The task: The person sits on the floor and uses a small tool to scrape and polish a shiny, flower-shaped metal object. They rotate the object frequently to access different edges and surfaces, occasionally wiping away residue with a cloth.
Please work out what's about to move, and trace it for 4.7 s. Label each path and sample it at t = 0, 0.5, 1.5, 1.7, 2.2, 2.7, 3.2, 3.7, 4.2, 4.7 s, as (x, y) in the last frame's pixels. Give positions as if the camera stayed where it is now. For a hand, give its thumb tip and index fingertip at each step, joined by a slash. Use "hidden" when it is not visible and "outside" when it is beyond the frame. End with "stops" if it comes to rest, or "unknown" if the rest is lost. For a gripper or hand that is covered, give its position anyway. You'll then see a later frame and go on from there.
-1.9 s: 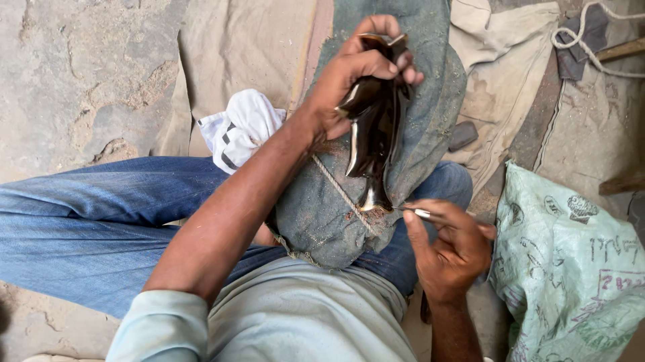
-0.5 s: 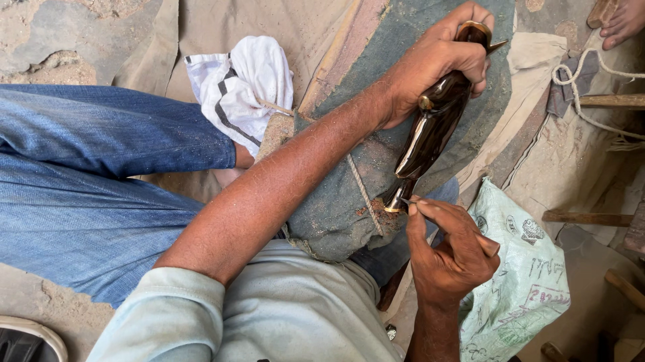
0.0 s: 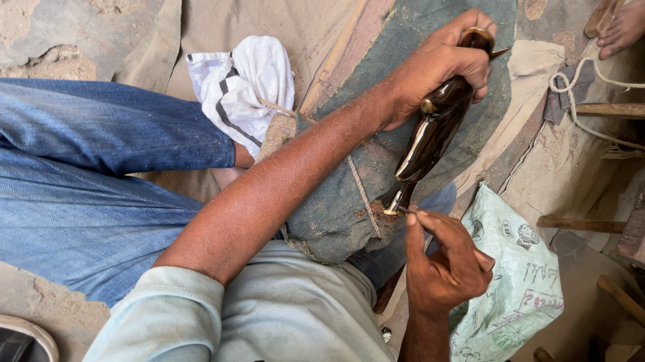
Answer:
shiny flower-shaped metal piece: (435, 123) (425, 119) (422, 120) (402, 123) (389, 118) (389, 118) (392, 117) stops
small wooden-handled scraping tool: (445, 233) (447, 208) (441, 224) (434, 214) (434, 197) (435, 192) (431, 205) (422, 212) (414, 217) (413, 217)
left hand: (482, 80)/(491, 49) (461, 75)/(468, 47) (459, 73)/(469, 47) (424, 77)/(439, 44) (412, 70)/(412, 39) (413, 72)/(414, 40) (416, 71)/(416, 38) stops
right hand: (412, 216)/(425, 214) (419, 194)/(431, 193) (411, 209)/(422, 209) (408, 201)/(422, 199) (408, 178)/(423, 174) (412, 175)/(425, 171) (406, 180)/(418, 182) (403, 185)/(410, 189) (397, 189)/(402, 193) (394, 192)/(398, 195)

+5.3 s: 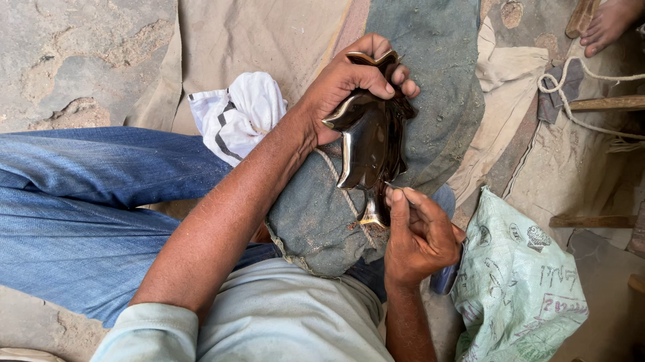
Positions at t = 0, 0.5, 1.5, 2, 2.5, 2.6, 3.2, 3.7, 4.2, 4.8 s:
shiny flower-shaped metal piece: (371, 136) (372, 135) (396, 143) (408, 145) stops
small wooden-handled scraping tool: (423, 208) (422, 209) (418, 221) (448, 198) (448, 194) (449, 195) (447, 196) (443, 204) (439, 216) (441, 202)
left hand: (384, 94)/(382, 64) (385, 91)/(382, 64) (443, 85)/(435, 72) (462, 106)/(458, 86) (464, 104)/(460, 86) (464, 104)/(461, 85) (465, 105)/(462, 86) (464, 101)/(461, 86) stops
right hand: (399, 194)/(409, 189) (395, 193)/(407, 190) (397, 211)/(408, 207) (412, 191)/(425, 186) (415, 190)/(425, 186) (415, 189)/(425, 184) (413, 187)/(419, 182) (409, 195)/(414, 193) (407, 203)/(412, 204) (406, 194)/(412, 191)

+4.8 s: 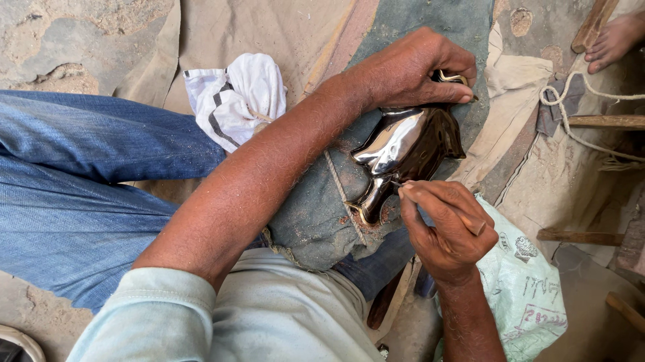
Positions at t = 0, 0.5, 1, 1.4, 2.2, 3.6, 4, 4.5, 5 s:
shiny flower-shaped metal piece: (408, 141) (411, 142) (409, 141) (398, 137) outside (382, 133) (421, 165) (416, 155) (399, 143)
small wooden-handled scraping tool: (437, 203) (437, 206) (455, 233) (411, 273) (425, 233) (479, 293) (430, 253) (443, 249) (418, 232)
gray-green work cloth: (333, 196) (333, 196) (333, 196) (333, 196) (333, 196) (333, 196) (333, 196) (370, 152) (343, 154)
left hand: (468, 102)/(466, 85) (473, 103)/(473, 86) (468, 101)/(465, 85) (452, 79)/(447, 72) outside (357, 25)/(343, 60) (449, 91)/(437, 68) (254, 154)/(269, 137) (243, 232)/(260, 207)
right hand: (402, 192)/(409, 190) (402, 195)/(408, 193) (429, 214)/(439, 216) (385, 241)/(410, 259) (407, 216)/(420, 227) (473, 257)/(477, 262) (394, 234)/(419, 238) (412, 223)/(432, 231) (387, 218)/(408, 222)

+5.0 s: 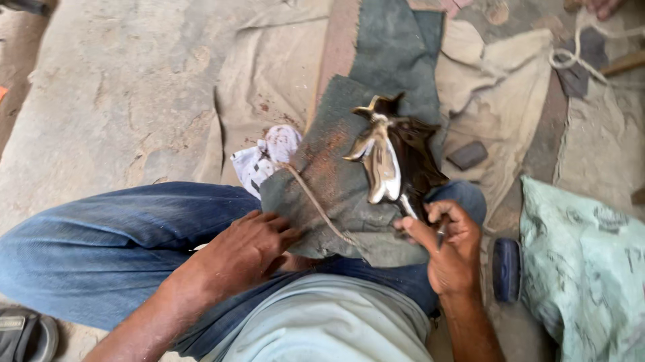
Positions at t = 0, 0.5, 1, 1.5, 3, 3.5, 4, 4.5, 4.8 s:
shiny flower-shaped metal piece: (395, 156) (387, 175) (387, 185) (364, 194) (365, 196) (374, 202) (380, 203) (355, 195) (361, 173)
small wooden-handled scraping tool: (442, 227) (453, 285) (478, 241) (457, 226) (457, 86) (477, 165) (481, 241) hidden hidden
gray-green work cloth: (345, 179) (376, 142) stops
left hand: (287, 264)/(296, 241) (388, 124)/(376, 111) (394, 126)/(377, 124) (352, 136)/(329, 152) (320, 209)/(303, 218) (323, 248)/(314, 259) (400, 166)/(390, 155) (422, 155)/(401, 140) (403, 93)/(384, 84)
right hand: (409, 223)/(430, 221) (411, 259)/(437, 252) (461, 239)/(467, 231) (434, 230)/(448, 217) (463, 85)/(461, 86) (477, 159)/(480, 155) (479, 241)/(482, 232) (469, 242)/(467, 225) (402, 274)/(399, 262)

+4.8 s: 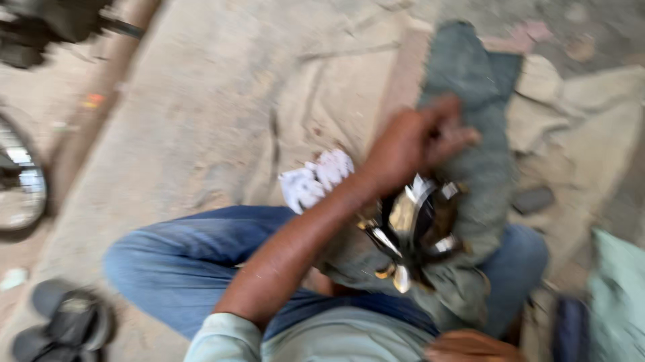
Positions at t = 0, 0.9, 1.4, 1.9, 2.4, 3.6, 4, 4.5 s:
shiny flower-shaped metal piece: (415, 219) (389, 214) (397, 216) stops
small wooden-handled scraping tool: hidden (492, 253) (501, 236) (490, 235) (487, 233) (482, 258) (483, 257) (488, 250)
left hand: (472, 141)/(450, 128) (383, 143)/(362, 138) (383, 145)/(371, 148) (382, 145)/(373, 141) (379, 143)/(372, 139) (376, 139)/(360, 124) stops
right hand: (446, 325)/(443, 311) (459, 245)/(472, 239) (469, 224)/(480, 217) (462, 226)/(475, 219) (458, 224)/(467, 219) (450, 250)/(458, 244) (451, 253)/(461, 244) (449, 256)/(456, 245)

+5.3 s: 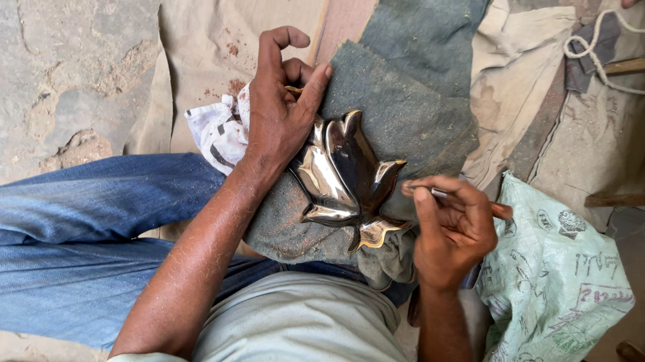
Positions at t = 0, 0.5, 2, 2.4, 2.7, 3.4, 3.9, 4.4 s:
shiny flower-shaped metal piece: (341, 171) (344, 168) (346, 170) (340, 175) (364, 191) (368, 193) stops
small wooden-handled scraping tool: (456, 199) (447, 191) (433, 217) (424, 232) (402, 280) (457, 254) (458, 246) (458, 252)
left hand: (326, 68)/(303, 40) (329, 69)/(308, 39) (330, 66)/(304, 37) (348, 67)/(334, 42) (462, 128)/(475, 102) (462, 133)/(463, 110) (465, 131)/(468, 106) (467, 128)/(466, 106)
right hand: (420, 193)/(437, 183) (414, 178)/(425, 173) (396, 214)/(404, 212) (385, 239)/(394, 231) (373, 275)/(382, 270) (422, 242)/(437, 235) (421, 235)/(432, 229) (417, 243)/(430, 242)

